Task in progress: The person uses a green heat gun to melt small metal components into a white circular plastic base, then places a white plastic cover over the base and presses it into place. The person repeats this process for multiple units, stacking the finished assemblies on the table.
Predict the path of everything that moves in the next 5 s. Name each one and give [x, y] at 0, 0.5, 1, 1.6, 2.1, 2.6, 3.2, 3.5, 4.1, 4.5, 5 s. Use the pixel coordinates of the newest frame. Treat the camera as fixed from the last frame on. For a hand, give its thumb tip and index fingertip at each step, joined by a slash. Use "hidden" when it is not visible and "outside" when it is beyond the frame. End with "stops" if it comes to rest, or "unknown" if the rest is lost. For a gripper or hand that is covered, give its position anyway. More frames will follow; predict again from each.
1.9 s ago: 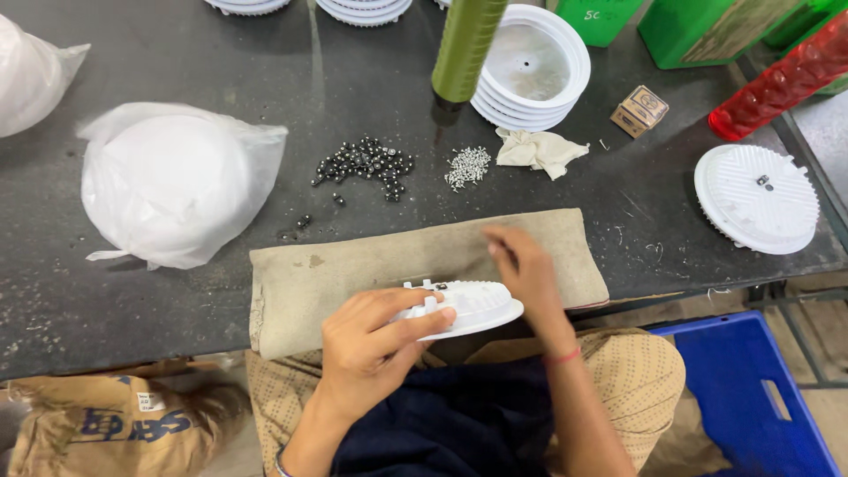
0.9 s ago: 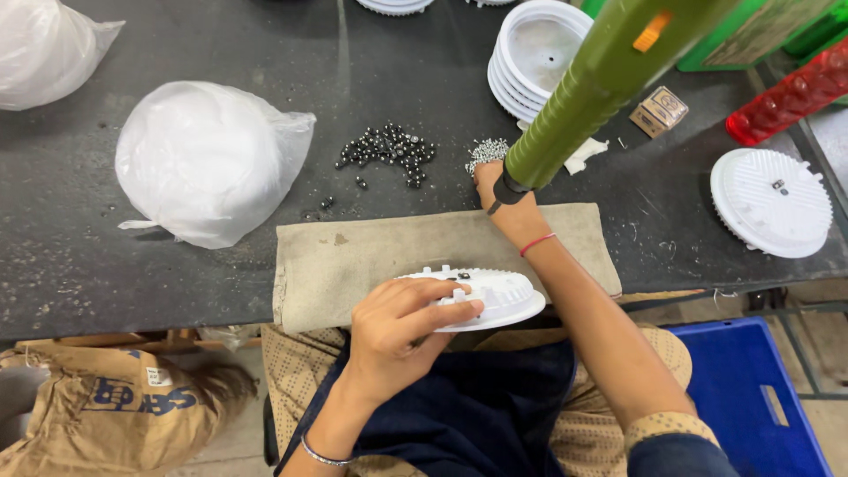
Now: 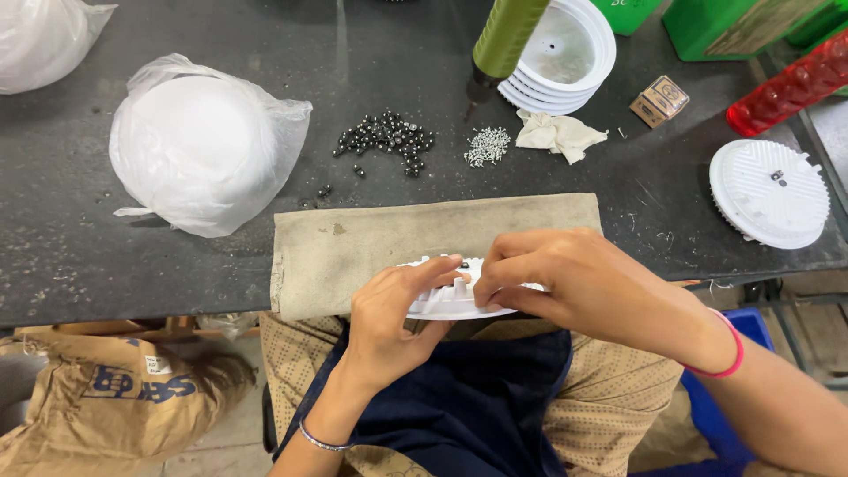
green electric screwdriver: [509, 37] [509, 37] [509, 37] [509, 37] [753, 109] [751, 198] [745, 192] [739, 193] [731, 211] [719, 213] [679, 38]
round white plastic light housing with cover: [466, 288] [464, 289] [461, 286] [466, 275] [465, 255] [469, 261] [467, 260] [468, 262] [473, 265] [470, 262] [445, 281]
left hand: [451, 310]/[451, 258] [454, 312]/[453, 260] [452, 305]/[453, 268] [454, 293]/[456, 271] [458, 274]/[458, 248] [464, 277]/[467, 254] [461, 279]/[467, 255] [461, 280]/[466, 257] [467, 278]/[446, 217] [463, 276]/[437, 211] [418, 294]/[425, 258]
right hand: [496, 304]/[487, 299] [492, 304]/[480, 295] [490, 293]/[481, 285] [592, 124]/[695, 73] [673, 93]/[640, 155] [692, 184]/[644, 223] [672, 184]/[637, 220] [658, 184]/[632, 218] [612, 202]/[610, 220] [589, 201]/[593, 227] [582, 51]/[591, 88]

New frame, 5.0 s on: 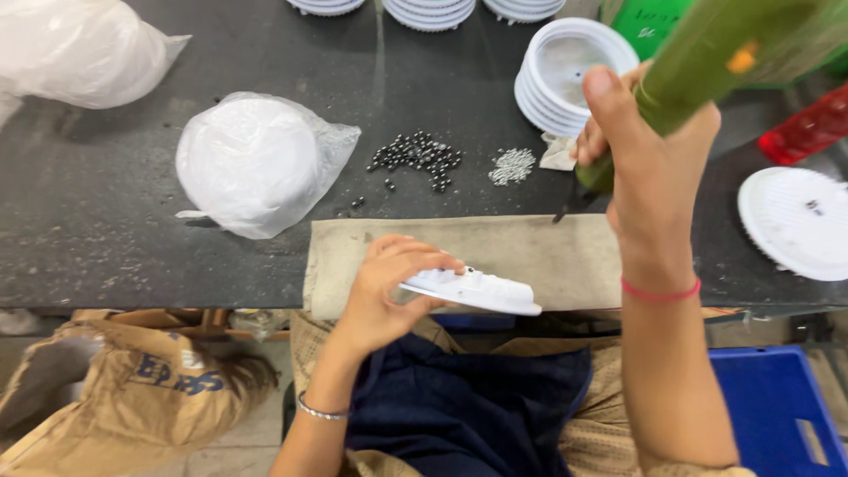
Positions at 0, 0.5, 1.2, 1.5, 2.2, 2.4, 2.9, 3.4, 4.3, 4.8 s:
green electric screwdriver: [696, 73] [562, 61] stops
round white plastic light housing with cover: [468, 290] [423, 290] [482, 278] [478, 300] [462, 306] [472, 305] [472, 306] [475, 304] [484, 298] [482, 295]
left hand: [442, 302]/[451, 267] [381, 294]/[384, 269] [442, 306]/[398, 232] [461, 319]/[470, 292] [444, 326]/[451, 311] [450, 330]/[470, 315] [451, 330]/[466, 315] [453, 328]/[471, 311] [460, 319]/[474, 298] [460, 317]/[467, 294]
right hand: [602, 84]/[611, 116] [553, 199]/[556, 169] [519, 299]/[530, 269] [505, 313]/[492, 282] [497, 331]/[481, 293] [501, 329]/[486, 292] [516, 351]/[504, 292] [503, 188]/[503, 183] [550, 226]/[546, 213] [511, 312]/[492, 302]

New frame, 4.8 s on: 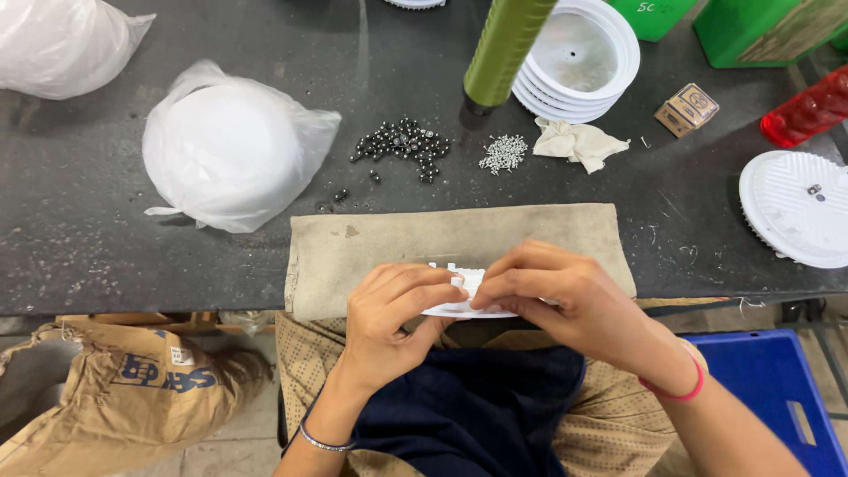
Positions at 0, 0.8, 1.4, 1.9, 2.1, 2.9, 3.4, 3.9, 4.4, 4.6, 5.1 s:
green electric screwdriver: [505, 50] [505, 50] [771, 103] [743, 205] [734, 206] [738, 210] [759, 126] [585, 69] [502, 139] stops
round white plastic light housing with cover: [470, 293] [473, 286] [476, 278] [474, 277] [474, 277] [466, 276] [472, 275] [427, 301] [438, 322] [482, 335] [580, 284]
left hand: [448, 315]/[454, 293] [450, 303]/[455, 274] [461, 296]/[469, 271] [459, 297]/[469, 270] [459, 298]/[470, 270] [461, 289]/[445, 244] [459, 289]/[453, 238] [388, 307]/[401, 280] [376, 325]/[394, 307] [419, 316]/[428, 283] [503, 272]/[503, 246]
right hand: [501, 311]/[480, 300] [532, 267]/[516, 246] [673, 92]/[647, 141] [671, 204]/[647, 219] [648, 202]/[631, 225] [626, 205]/[627, 212] [598, 159]/[607, 192] [510, 117]/[520, 84] [534, 296]/[507, 298] [550, 340]/[533, 311] [627, 319]/[601, 302]

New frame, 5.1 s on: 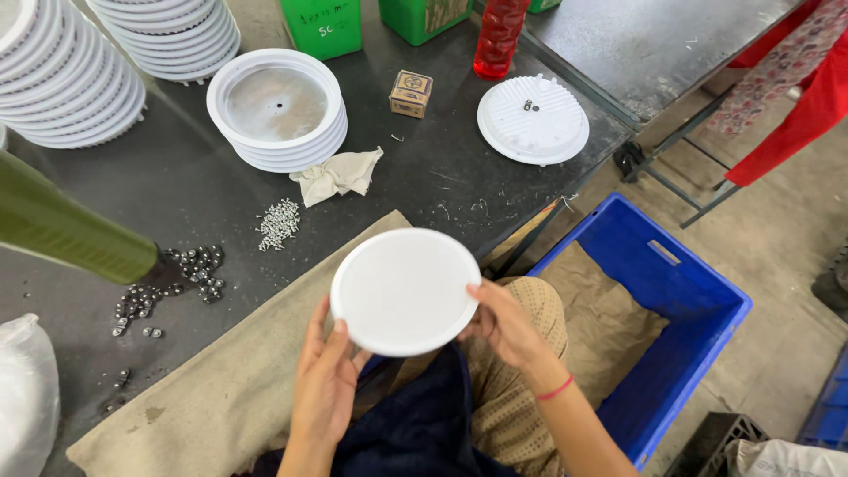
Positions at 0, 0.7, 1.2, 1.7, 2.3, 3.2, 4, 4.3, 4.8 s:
round white plastic light housing with cover: [405, 291] [442, 190] [443, 191] [443, 191] [443, 191] [446, 193] [526, 132] stops
round white ribbed plastic housing assembly: [533, 119] [533, 119] [533, 122] [535, 126] [631, 63] [600, 46] stops
folded beige cloth: [252, 378] [252, 378] [252, 378] [252, 378] [252, 378] [252, 378] [252, 378] [280, 348] [287, 343]
left hand: [339, 326]/[335, 296] [381, 298]/[369, 270] [381, 301]/[370, 273] [380, 302]/[369, 274] [378, 310]/[368, 282] [386, 299]/[375, 271] [359, 291]/[344, 268] [214, 411]/[192, 400] [188, 406]/[136, 391]
right hand: [473, 284]/[452, 282] [497, 205]/[493, 199] [571, 149]/[570, 160] [580, 147]/[568, 148] [663, 80]/[650, 74] [499, 172]/[494, 178] unknown

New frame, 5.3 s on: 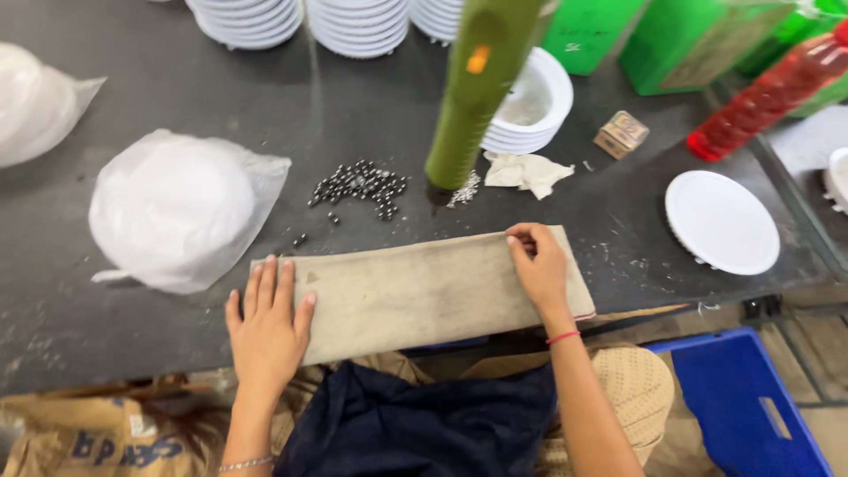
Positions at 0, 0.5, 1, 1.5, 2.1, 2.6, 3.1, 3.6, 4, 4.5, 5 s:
round white ribbed plastic base: [525, 90] [525, 90] [516, 86] [617, 78] [523, 310] [442, 306] [427, 295] [425, 276] stops
clear plastic bag of white discs: [180, 211] [180, 211] [180, 211] [180, 211] [180, 211] [180, 211] [180, 211] [180, 211] [180, 211] [180, 211] [197, 199]
left hand: [311, 299]/[286, 263] [312, 297]/[287, 263] [318, 293]/[292, 260] [315, 293]/[290, 259] [311, 296]/[287, 263] [314, 294]/[289, 261] [316, 295]/[290, 261] [315, 284]/[290, 258] [322, 227]/[321, 211] [324, 223]/[321, 211] [236, 197]/[201, 127]
right hand: [512, 240]/[513, 234] [515, 167]/[521, 156] [521, 119]/[528, 114] [656, 106]/[658, 94] [606, 324]/[583, 309] [488, 250]/[476, 246] [446, 343]/[450, 279] [403, 331]/[419, 276] [400, 327]/[419, 274] stops

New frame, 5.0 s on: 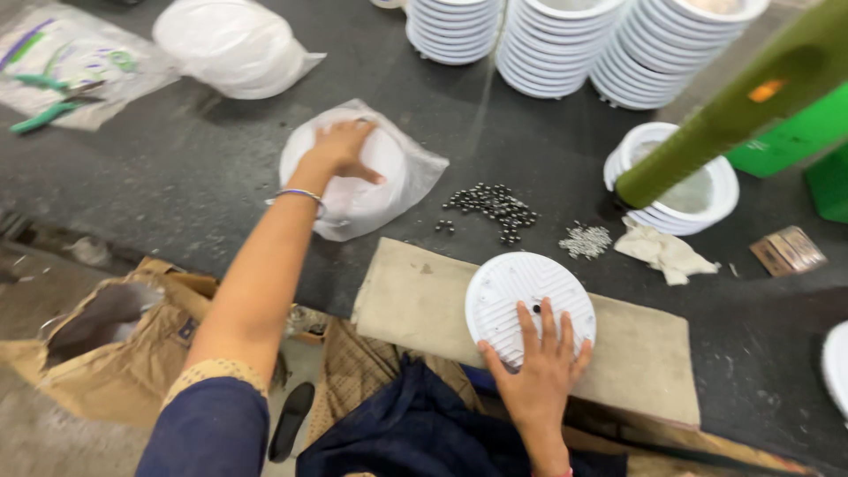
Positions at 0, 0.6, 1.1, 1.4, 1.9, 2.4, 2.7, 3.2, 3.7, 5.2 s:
green electric screwdriver: [735, 109] [735, 109] [735, 109] [735, 109] [735, 109] [735, 109] [735, 109] [707, 198] [672, 234] [623, 230]
left hand: [383, 181]/[380, 116] [365, 201]/[372, 133] [343, 138]/[339, 119] [336, 131]/[340, 107] [496, 236]/[502, 231] [510, 235]/[511, 235] [516, 236]/[514, 231] [490, 263]/[486, 259] [492, 267]/[489, 263] [496, 269]/[491, 264]
right hand: [483, 348]/[522, 305] [480, 348]/[519, 305] [479, 347]/[518, 306] [477, 347]/[517, 307] [481, 350]/[519, 307] [500, 349]/[537, 306] [623, 268]/[729, 224] [636, 189]/[644, 209] [612, 230]/[621, 247] [562, 231]/[570, 243]

